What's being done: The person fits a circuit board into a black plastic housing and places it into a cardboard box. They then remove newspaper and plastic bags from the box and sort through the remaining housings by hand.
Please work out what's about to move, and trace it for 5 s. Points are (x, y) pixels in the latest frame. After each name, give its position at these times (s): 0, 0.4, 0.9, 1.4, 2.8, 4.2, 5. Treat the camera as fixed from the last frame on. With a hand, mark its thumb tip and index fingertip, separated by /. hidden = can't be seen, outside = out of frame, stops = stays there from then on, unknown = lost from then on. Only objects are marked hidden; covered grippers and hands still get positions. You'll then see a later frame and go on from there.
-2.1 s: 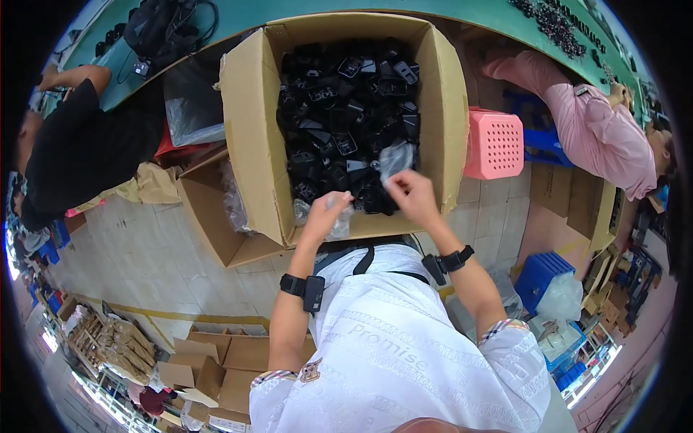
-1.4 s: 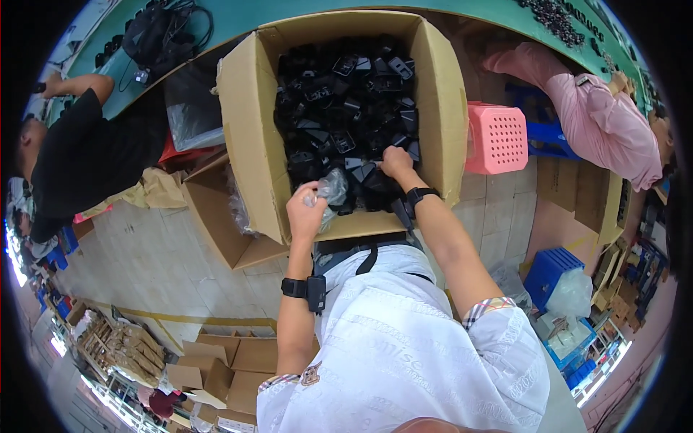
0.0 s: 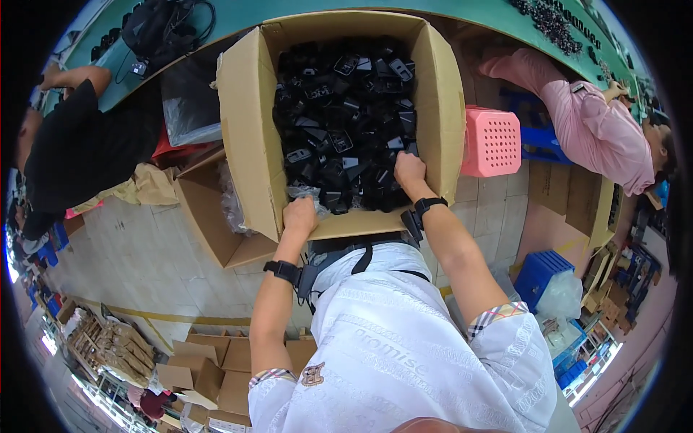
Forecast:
wad of clear plastic bags: (305, 198) (325, 189) (321, 203) (331, 220) (321, 225) (328, 222) (345, 227)
left hand: (312, 212)/(307, 206) (318, 209)/(316, 187) (307, 202)/(313, 196) (328, 205)/(323, 209) (321, 212)/(319, 207) (326, 217)/(322, 211) (356, 224)/(352, 204)
right hand: (399, 162)/(403, 158) (402, 166)/(408, 169) (391, 173)/(393, 172) (381, 171)/(382, 165) (356, 210)/(354, 208) (404, 189)/(406, 189) (352, 216)/(353, 210)

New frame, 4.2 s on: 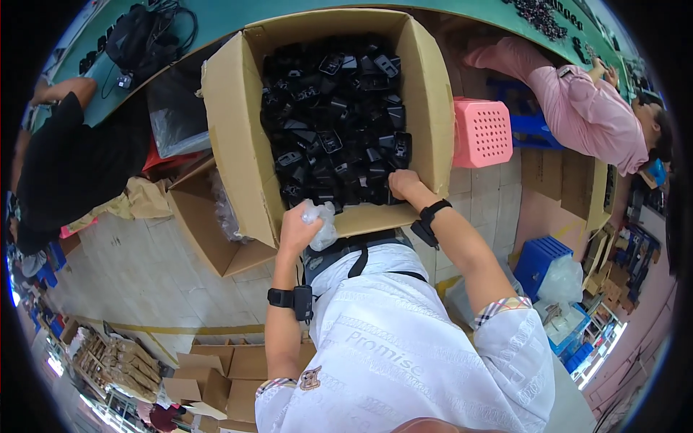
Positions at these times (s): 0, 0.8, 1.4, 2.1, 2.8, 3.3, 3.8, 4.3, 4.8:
wad of clear plastic bags: (321, 225) (337, 229) (312, 220) (310, 241) (308, 241) (309, 237) (309, 226) (315, 193) (258, 255)
left hand: (318, 221)/(314, 215) (348, 225)/(343, 205) (307, 209)/(301, 189) (300, 211)/(307, 213) (305, 210)/(309, 214) (314, 214)/(306, 191) (309, 200)/(312, 192) (314, 188)/(304, 175) (247, 249)/(247, 246)
right hand: (395, 186)/(396, 186) (344, 217)/(344, 211) (311, 218)/(303, 220) (340, 65)/(350, 54) (301, 140)/(303, 121) (327, 201)/(317, 186) (366, 174)/(361, 159) (316, 172)/(302, 179) (303, 249)/(292, 236)

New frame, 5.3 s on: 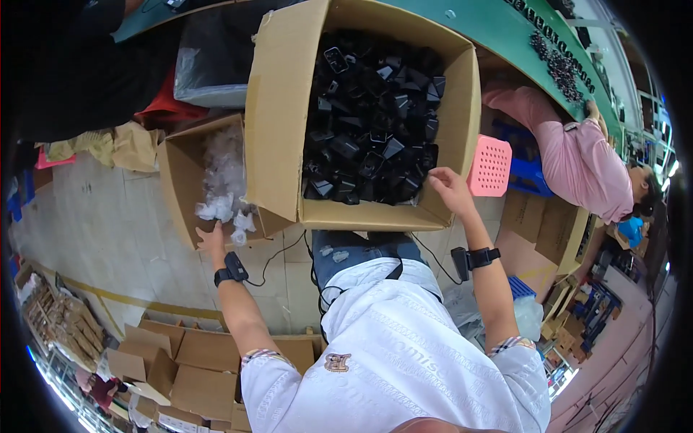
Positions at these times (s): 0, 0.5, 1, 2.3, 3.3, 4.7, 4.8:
handful of black plastic housings: hidden hidden hidden (381, 117) (383, 103) outside outside
left hand: (219, 227)/(199, 230) (250, 239)/(239, 236) (400, 181)/(388, 171) (374, 113)/(353, 130) (375, 111)/(362, 116) outside outside
right hand: (433, 178)/(432, 173) (441, 172)/(439, 164) (475, 146)/(469, 143) (379, 90)/(381, 87) (375, 89)/(368, 95) outside outside

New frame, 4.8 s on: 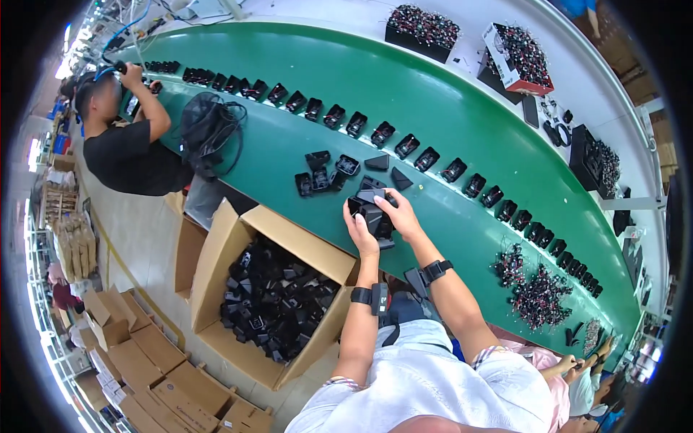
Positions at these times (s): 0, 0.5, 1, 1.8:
handful of black plastic housings: (371, 210) (371, 206) (376, 204) (380, 199)
left hand: (356, 215)/(347, 202) (364, 216)/(348, 209) (379, 225)/(358, 214) (271, 323)/(264, 335)
right hand: (378, 198)/(379, 196) (377, 211)/(377, 193) (409, 218)/(402, 194) (282, 285)/(291, 263)

